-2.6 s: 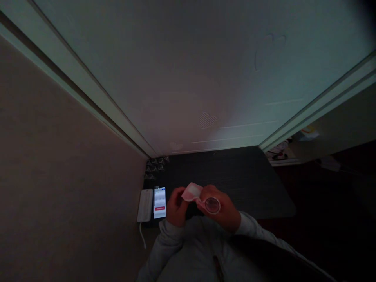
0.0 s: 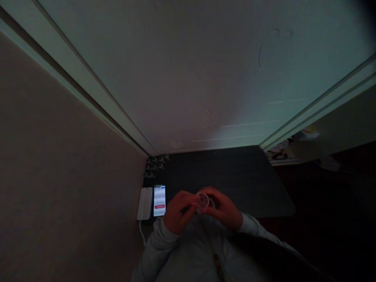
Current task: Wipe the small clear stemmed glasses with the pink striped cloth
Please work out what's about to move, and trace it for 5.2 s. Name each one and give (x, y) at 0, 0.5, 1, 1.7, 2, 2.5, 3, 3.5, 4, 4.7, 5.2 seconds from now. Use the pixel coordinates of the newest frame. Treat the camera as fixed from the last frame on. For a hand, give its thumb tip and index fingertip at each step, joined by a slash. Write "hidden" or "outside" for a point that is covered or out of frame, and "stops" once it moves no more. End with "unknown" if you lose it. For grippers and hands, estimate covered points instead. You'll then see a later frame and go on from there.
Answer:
small clear stemmed glass: (203, 201) (204, 201) (204, 202) (203, 203) (202, 200) (199, 201) (196, 200) (189, 199) (196, 204) (195, 203) (183, 197)
pink striped cloth: (200, 202) (201, 202) (201, 203) (202, 208) (206, 205) (207, 206) (206, 204) (200, 205) (204, 207) (206, 204) (201, 199)
left hand: (195, 206)/(200, 198) (195, 207)/(202, 202) (196, 208)/(200, 197) (197, 207)/(197, 208) (199, 206)/(200, 204) (200, 207)/(199, 202) (199, 204)/(197, 196) (192, 201)/(190, 194) (201, 211)/(200, 196) (204, 207)/(203, 199) (187, 196)/(186, 185)
right hand: (202, 210)/(199, 196) (202, 212)/(198, 195) (201, 212)/(199, 198) (202, 211)/(197, 198) (208, 201)/(198, 195) (211, 194)/(202, 199) (204, 196)/(202, 197) (199, 201)/(199, 201) (199, 198)/(197, 196) (202, 194)/(200, 194) (207, 186)/(202, 189)

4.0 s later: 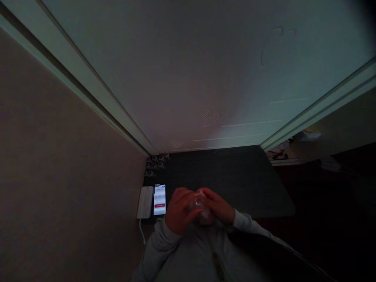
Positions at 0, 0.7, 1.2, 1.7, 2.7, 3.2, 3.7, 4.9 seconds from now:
small clear stemmed glass: (197, 204) (195, 202) (183, 196) (183, 194) (198, 195) (198, 192) (201, 193) (199, 197)
pink striped cloth: (204, 207) (206, 203) (201, 198) (207, 191) (203, 193) (206, 190) (208, 194) (211, 196)
left hand: (202, 210)/(200, 195) (204, 206)/(203, 198) (188, 195)/(186, 184) (186, 190)/(187, 188) (200, 202)/(200, 192) (196, 200)/(192, 191) (197, 201)/(197, 189) (203, 204)/(197, 197)
right hand: (199, 198)/(197, 196) (202, 194)/(200, 194) (208, 185)/(203, 188) (217, 181)/(209, 183) (202, 198)/(202, 185) (207, 194)/(207, 181) (205, 198)/(205, 185) (219, 187)/(209, 188)

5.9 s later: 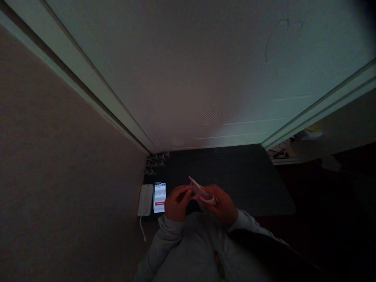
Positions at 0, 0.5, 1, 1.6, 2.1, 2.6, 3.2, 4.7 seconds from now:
small clear stemmed glass: (199, 193) (200, 195) (200, 198) (201, 199) (203, 203) (203, 204) (200, 200) (197, 192)
left hand: (190, 192)/(191, 188) (193, 192)/(194, 190) (196, 194)/(196, 193) (199, 195)/(197, 196) (199, 196)/(198, 198) (201, 206)/(201, 195) (203, 209)/(203, 193) unknown
right hand: (201, 201)/(199, 191) (201, 204)/(201, 194) (200, 205)/(198, 195) (199, 206)/(195, 199) (201, 205)/(195, 196) (200, 203)/(194, 193) (199, 201)/(196, 188) (203, 199)/(200, 195)

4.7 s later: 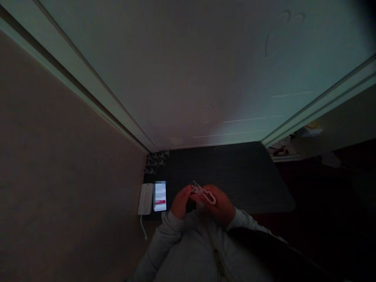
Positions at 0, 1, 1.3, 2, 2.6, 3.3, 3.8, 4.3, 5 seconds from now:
small clear stemmed glass: (197, 191) (193, 193) (192, 190) (195, 193) (197, 195) (197, 194) (192, 193) (188, 190) (194, 196)
right hand: (202, 198)/(200, 194) (199, 196)/(193, 192) (201, 198)/(195, 188) (203, 195)/(200, 193) (204, 192)/(199, 190) (203, 192)/(201, 190) (204, 195)/(201, 191) (201, 194)/(198, 190) (213, 179)/(206, 183)

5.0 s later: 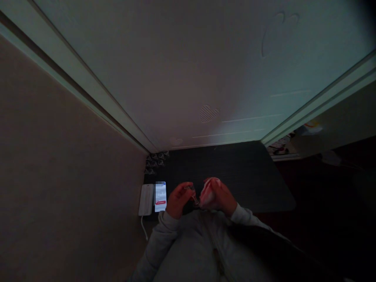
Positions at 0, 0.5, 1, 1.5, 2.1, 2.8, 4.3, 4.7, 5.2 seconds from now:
small clear stemmed glass: (193, 196) (194, 192) (195, 189) (199, 190) (200, 189) (199, 191) (199, 194) stops
pink striped cloth: (207, 193) (204, 189) (199, 191) (200, 191) (203, 191) (202, 189) (199, 187) stops
left hand: (191, 190)/(191, 184) (192, 189)/(191, 183) (198, 193)/(193, 188) (204, 199)/(199, 187) (203, 198)/(201, 187) (204, 197)/(199, 189) (205, 200)/(203, 194) (206, 199)/(204, 193) (201, 198)/(201, 194)
right hand: (212, 179)/(205, 183) (213, 177)/(203, 180) (202, 191)/(202, 189) (202, 189)/(196, 188) (207, 186)/(199, 185) (206, 186)/(201, 178) (202, 198)/(198, 184) (201, 196)/(199, 184) (201, 194)/(197, 182)

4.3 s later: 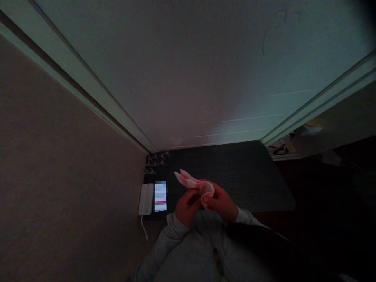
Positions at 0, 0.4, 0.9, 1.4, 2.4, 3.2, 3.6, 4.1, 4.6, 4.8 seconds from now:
left hand: (205, 200)/(204, 194) (206, 199)/(205, 193) (202, 197)/(202, 194) (199, 196)/(197, 196) (202, 196)/(202, 195) (203, 199)/(204, 195) (204, 198)/(200, 190) (204, 197)/(196, 188) (201, 196)/(194, 188) (198, 194)/(195, 189)
right hand: (203, 198)/(198, 184) (202, 196)/(199, 184) (202, 194)/(197, 181) (201, 194)/(199, 186) (202, 194)/(196, 186) (201, 196)/(200, 185) (203, 192)/(202, 182) (205, 189)/(205, 181) (207, 186)/(207, 181) (207, 187)/(207, 182)

